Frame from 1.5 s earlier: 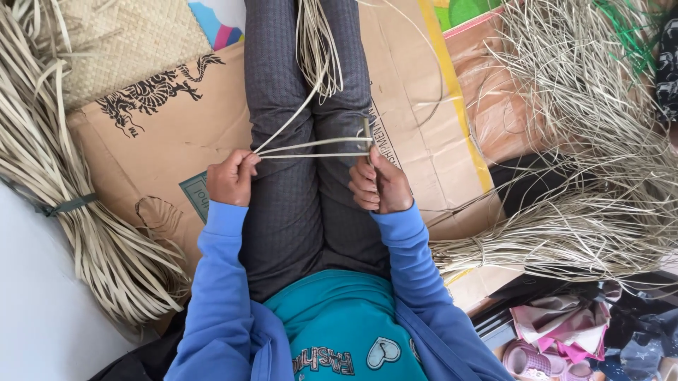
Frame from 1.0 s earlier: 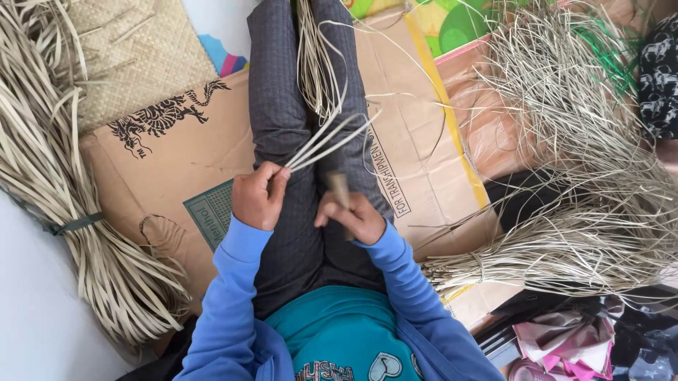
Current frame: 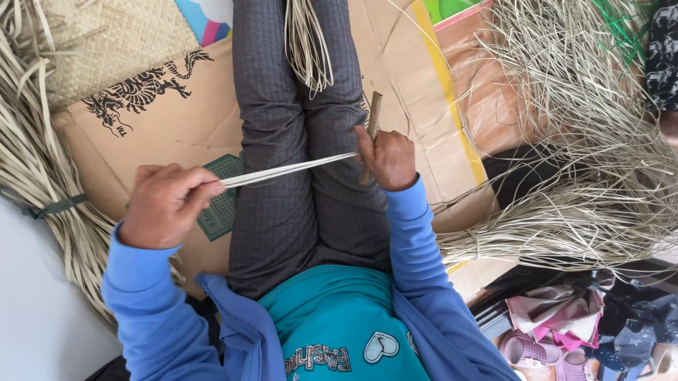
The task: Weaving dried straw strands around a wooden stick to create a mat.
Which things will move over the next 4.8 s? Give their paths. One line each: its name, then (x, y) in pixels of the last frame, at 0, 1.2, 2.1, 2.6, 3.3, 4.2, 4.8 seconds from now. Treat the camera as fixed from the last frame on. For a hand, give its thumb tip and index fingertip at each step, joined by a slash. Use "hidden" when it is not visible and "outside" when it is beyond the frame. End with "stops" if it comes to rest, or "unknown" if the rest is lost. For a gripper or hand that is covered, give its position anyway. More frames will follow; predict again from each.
flat wooden stick: (371, 138) (371, 156) (346, 163) (372, 133) (423, 138) (348, 155) (374, 132)
few dried straw strands: (302, 166) (336, 155) (334, 154) (345, 162) (326, 160) (334, 166) (344, 179)
left hand: (222, 182)/(216, 190) (322, 166)/(322, 165) (325, 169)/(323, 168) (319, 181)/(314, 191) (302, 187)/(296, 191) (327, 179)/(326, 181) (320, 198)/(312, 218)
right hand: (354, 133)/(367, 151) (360, 147)/(338, 153) (331, 157)/(333, 166) (356, 124)/(373, 146) (423, 122)/(392, 119) (328, 146)/(350, 166) (362, 122)/(378, 149)

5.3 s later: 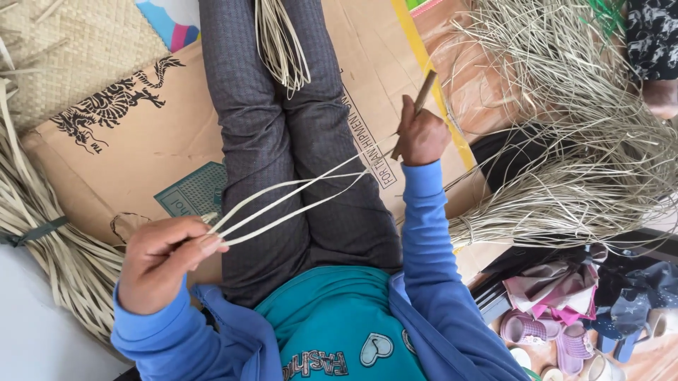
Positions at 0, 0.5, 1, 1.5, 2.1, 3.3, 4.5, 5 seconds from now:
flat wooden stick: (414, 114) (336, 159) (347, 138) (384, 118) (313, 182) (546, 132) (399, 112) (336, 179)
few dried straw strands: (302, 190) (319, 191) (326, 192) (313, 209) (308, 213) (321, 170) (320, 177) (309, 148)
left hand: (221, 234)/(222, 254) (308, 191)/(299, 214) (301, 219)/(287, 248) (236, 278)/(232, 290) (298, 207)/(278, 236) (260, 203)/(259, 215) (268, 230)/(257, 253) (293, 170)/(286, 187)
right hand: (403, 98)/(411, 128) (322, 147)/(308, 171) (328, 132)/(350, 158) (371, 105)/(384, 129) (294, 176)/(308, 202) (563, 123)/(543, 115) (386, 101)/(391, 121) (327, 181)/(335, 177)

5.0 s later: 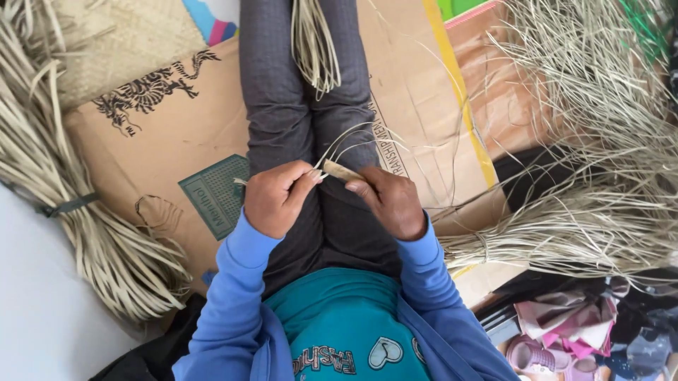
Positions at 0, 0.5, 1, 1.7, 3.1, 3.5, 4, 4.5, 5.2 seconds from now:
flat wooden stick: (358, 181) (343, 178) (356, 182) (358, 169) (386, 181) (353, 181) (349, 183) (343, 180) (335, 175)
few dried straw strands: (335, 148) (339, 166) (342, 171) (346, 154) (325, 138) (327, 126) (332, 129) (333, 130) (337, 165)
left hand: (318, 168)/(309, 184) (326, 181)/(316, 196) (309, 170)/(299, 189) (303, 169)/(300, 184) (262, 155)/(267, 166) (282, 157)/(294, 165) (289, 160)/(302, 169) (291, 163)/(304, 171) (317, 175)/(315, 187)
right hand: (350, 182)/(357, 180) (334, 173)/(338, 188) (358, 171)/(358, 202) (362, 166)/(350, 179) (393, 160)/(378, 183) (347, 173)/(338, 189) (337, 185)/(341, 184) (338, 182)/(329, 191) (334, 173)/(328, 190)

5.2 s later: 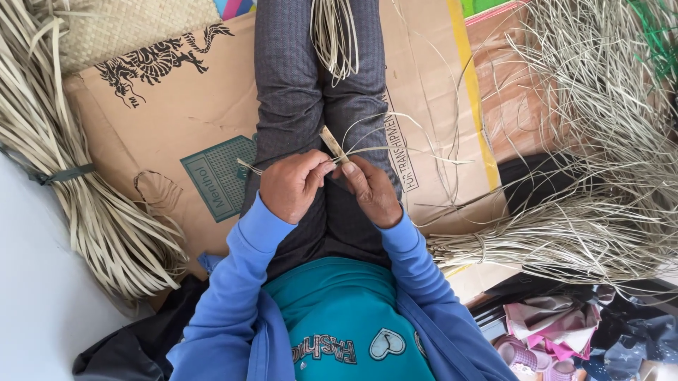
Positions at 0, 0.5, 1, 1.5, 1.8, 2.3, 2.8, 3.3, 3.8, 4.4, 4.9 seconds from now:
flat wooden stick: (345, 163) (347, 170) (384, 170) (350, 167) (337, 171) (344, 162) (380, 166) (390, 171) (323, 186) (327, 176) (327, 175)
few dried straw strands: (350, 153) (355, 157) (345, 153) (338, 106) (355, 124) (356, 148) (346, 146) (307, 94) (333, 94) (306, 72) (310, 73)
left hand: (330, 162)/(326, 174) (335, 165)/(327, 177) (289, 147)/(290, 157) (284, 139)/(295, 150) (315, 150)/(325, 156) (327, 159)/(332, 168) (290, 143)/(295, 151) (243, 127)/(253, 138) (290, 132)/(308, 142) (256, 130)/(277, 133) (252, 130)/(273, 135)
right hand: (345, 161)/(336, 178) (347, 162)/(339, 187) (389, 159)/(385, 189) (348, 163)/(340, 183) (334, 169)/(333, 188) (341, 158)/(337, 185) (382, 153)/(383, 186) (405, 152)/(381, 168) (331, 193)/(323, 181) (370, 207)/(370, 175) (366, 194)/(367, 177)

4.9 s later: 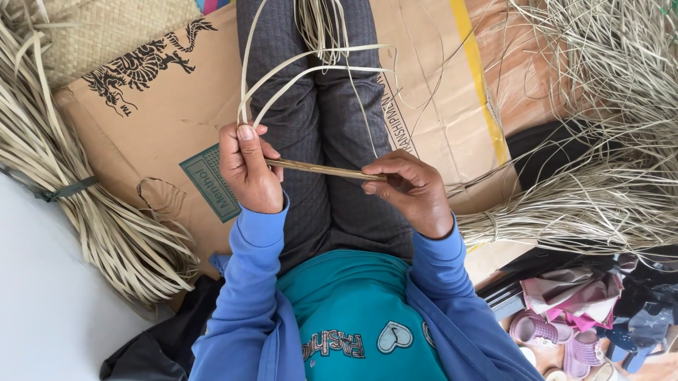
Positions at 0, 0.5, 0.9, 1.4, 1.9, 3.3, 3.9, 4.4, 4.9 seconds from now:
flat wooden stick: (323, 169) (322, 170) (323, 177) (323, 177) (328, 181) (335, 164) (438, 154) (349, 164) (343, 163)
few dried straw strands: (295, 64) (291, 65) (315, 105) (320, 111) (328, 113) (347, 145) (320, 126) (340, 108) (351, 145)
left hand: (241, 131)/(264, 133) (244, 131)/(266, 133) (265, 135)/(283, 136) (270, 140)/(286, 138) (275, 139)/(290, 136) (323, 157)/(323, 168) (223, 125)/(234, 136) (296, 142)/(299, 150) (326, 156)/(324, 170)
right hand: (366, 185)/(366, 168) (362, 185)/(356, 173) (369, 181)/(348, 171) (357, 195)/(341, 171) (361, 178)/(336, 166) (336, 158)/(328, 180) (447, 135)/(440, 163) (345, 171)/(341, 179) (341, 153)/(337, 177)

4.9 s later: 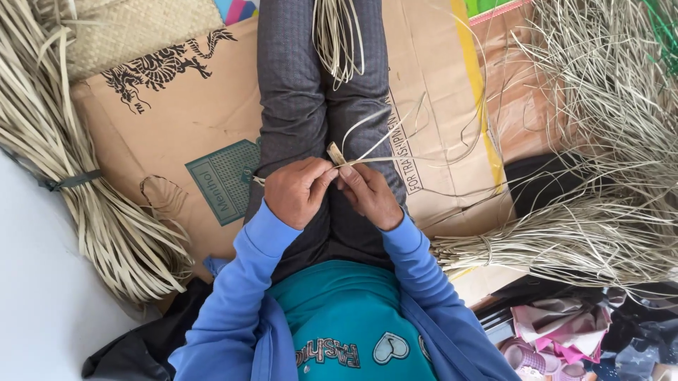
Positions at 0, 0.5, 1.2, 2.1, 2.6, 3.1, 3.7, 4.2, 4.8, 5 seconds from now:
flat wooden stick: (347, 175) (400, 173) (356, 174) (431, 183) (333, 192) (333, 181) (343, 184) (375, 170) (368, 169) (323, 183)
few dried straw strands: (357, 159) (340, 152) (344, 139) (330, 136) (349, 129) (352, 160) (352, 157) (331, 166) (319, 162) (343, 153)
left hand: (332, 167)/(329, 180) (273, 147)/(277, 159) (317, 159)/(312, 175) (248, 151)/(249, 162) (300, 160)/(309, 170) (319, 176)/(311, 193) (314, 179)/(305, 196) (270, 175)/(267, 189) (248, 179)/(244, 194) (288, 182)/(284, 192)
right hand: (347, 165)/(340, 189) (409, 158)/(402, 186) (343, 171)/(349, 180) (440, 161)/(430, 195) (326, 197)/(332, 201) (331, 177)/(325, 192) (339, 163)/(336, 195) (380, 144)/(369, 171) (374, 155)/(359, 174) (313, 193)/(322, 198)

